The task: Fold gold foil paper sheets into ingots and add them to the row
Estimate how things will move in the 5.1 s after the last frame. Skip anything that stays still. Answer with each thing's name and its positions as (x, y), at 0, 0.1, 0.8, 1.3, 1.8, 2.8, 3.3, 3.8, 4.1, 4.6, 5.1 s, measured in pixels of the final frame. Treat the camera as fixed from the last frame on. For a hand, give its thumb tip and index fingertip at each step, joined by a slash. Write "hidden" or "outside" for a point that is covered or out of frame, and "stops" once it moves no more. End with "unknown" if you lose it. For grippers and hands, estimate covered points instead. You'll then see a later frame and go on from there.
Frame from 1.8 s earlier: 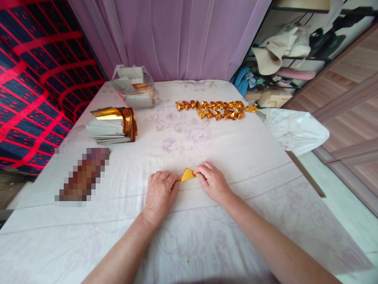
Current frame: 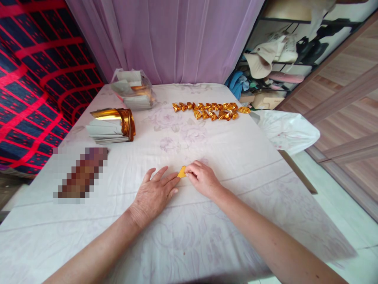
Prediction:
left hand: (175, 188)/(180, 180) (174, 188)/(179, 180) (175, 181)/(176, 177) (175, 178)/(177, 179) (168, 178)/(173, 171) (176, 181)/(176, 176) stops
right hand: (188, 173)/(185, 176) (190, 172)/(185, 175) (196, 172)/(191, 168) (191, 178)/(187, 181) (196, 177)/(183, 174) (188, 179)/(181, 179) (185, 179)/(186, 182) (182, 177)/(185, 179) stops

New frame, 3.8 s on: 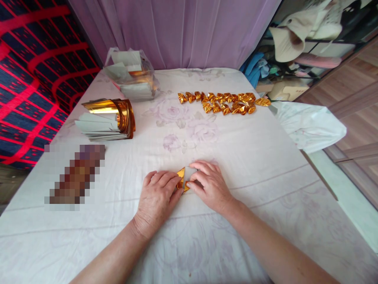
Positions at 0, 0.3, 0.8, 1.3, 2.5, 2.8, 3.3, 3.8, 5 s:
left hand: (181, 186)/(181, 179) (181, 186)/(182, 179) (183, 187)/(181, 179) (183, 187)/(182, 179) (184, 189)/(182, 185) (184, 188)/(181, 185) (183, 188)/(181, 185) (183, 187)/(181, 187) (174, 182)/(178, 183)
right hand: (188, 181)/(191, 184) (188, 180)/(191, 183) (188, 181)/(191, 184) (187, 180)/(191, 184) (187, 181)/(191, 183) (187, 183)/(192, 182) (188, 181)/(192, 182) (194, 177)/(195, 176) (203, 175)/(191, 172)

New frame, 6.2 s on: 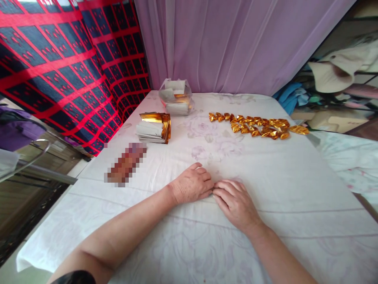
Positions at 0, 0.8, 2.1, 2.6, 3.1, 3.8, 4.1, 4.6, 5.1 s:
gold foil paper sheet: (213, 190) (207, 180) (208, 180) hidden hidden (203, 181) (202, 181) (202, 187) (202, 187)
left hand: (213, 192)/(208, 188) (201, 196)/(202, 194) (210, 138)/(210, 131) unknown
right hand: (216, 193)/(212, 194) (213, 191)/(211, 194) (216, 163)/(207, 159) (158, 208)/(184, 197) (178, 177)/(200, 185) (223, 195)/(210, 181) (214, 194)/(207, 184) (209, 199)/(207, 186) (209, 196)/(202, 187)

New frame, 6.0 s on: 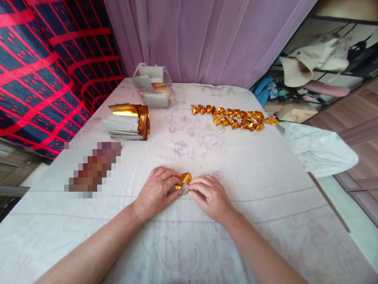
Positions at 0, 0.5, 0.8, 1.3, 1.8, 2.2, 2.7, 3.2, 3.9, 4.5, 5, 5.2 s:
left hand: (181, 189)/(182, 185) (185, 193)/(183, 185) (183, 191)/(183, 185) (185, 188)/(181, 185) (183, 187)/(180, 185) (183, 193)/(187, 191) (182, 198)/(188, 191) stops
right hand: (191, 190)/(188, 191) (191, 186)/(190, 189) (191, 186)/(190, 188) (190, 186)/(190, 188) (192, 186)/(192, 187) (192, 187)/(192, 188) (201, 194)/(195, 193) (199, 197)/(190, 193) stops

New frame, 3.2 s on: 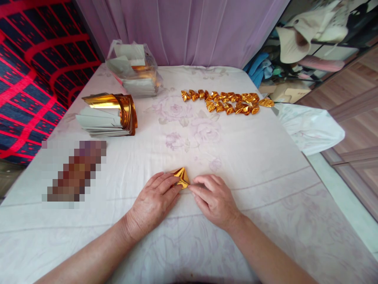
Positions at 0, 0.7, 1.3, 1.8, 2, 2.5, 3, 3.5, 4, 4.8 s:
left hand: (179, 193)/(184, 186) (179, 193)/(185, 185) (179, 193)/(184, 184) (178, 192)/(183, 185) (178, 192)/(184, 185) (178, 192)/(184, 185) (178, 192)/(183, 185) (179, 194)/(184, 188) (176, 197)/(180, 189) (171, 201)/(174, 194)

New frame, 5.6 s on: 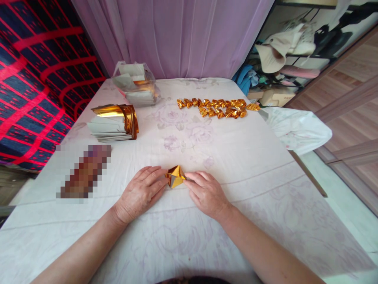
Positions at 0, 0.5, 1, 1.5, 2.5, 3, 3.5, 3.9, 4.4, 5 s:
left hand: (164, 186)/(171, 180) (166, 186)/(172, 180) (167, 185)/(171, 180) (175, 189)/(178, 186) (170, 184)/(178, 185) (168, 185)/(176, 186) (168, 183)/(171, 183) (171, 183)/(169, 183) (172, 183)/(176, 179) (180, 187)/(180, 186)
right hand: (191, 185)/(182, 183) (190, 186)/(181, 183) (188, 187)/(179, 184) (187, 181)/(184, 183) (180, 176)/(185, 180) (181, 183)/(185, 182) (182, 187)/(184, 182) (182, 187)/(185, 183) (187, 184)/(184, 183) (188, 182)/(185, 180)

